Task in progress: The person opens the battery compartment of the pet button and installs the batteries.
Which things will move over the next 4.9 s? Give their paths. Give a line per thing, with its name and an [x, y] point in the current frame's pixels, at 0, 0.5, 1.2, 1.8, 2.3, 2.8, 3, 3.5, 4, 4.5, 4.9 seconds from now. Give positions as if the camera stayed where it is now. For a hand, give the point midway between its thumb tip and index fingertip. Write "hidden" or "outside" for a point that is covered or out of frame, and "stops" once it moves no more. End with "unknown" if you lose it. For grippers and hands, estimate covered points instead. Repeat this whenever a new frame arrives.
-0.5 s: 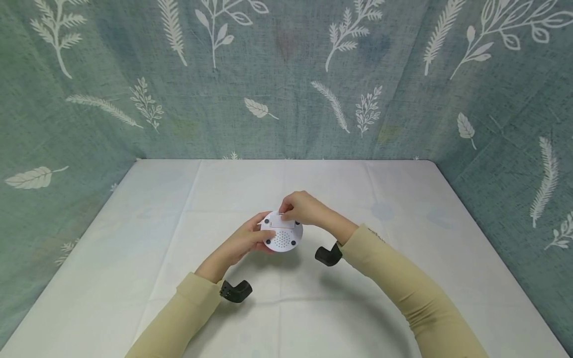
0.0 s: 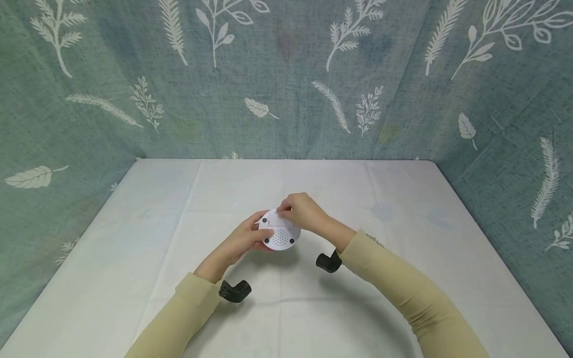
right hand: [269, 213] [271, 213] [270, 212] [269, 212] [268, 212] [275, 214] [278, 219] [281, 219] [284, 217] [281, 218] [279, 220]

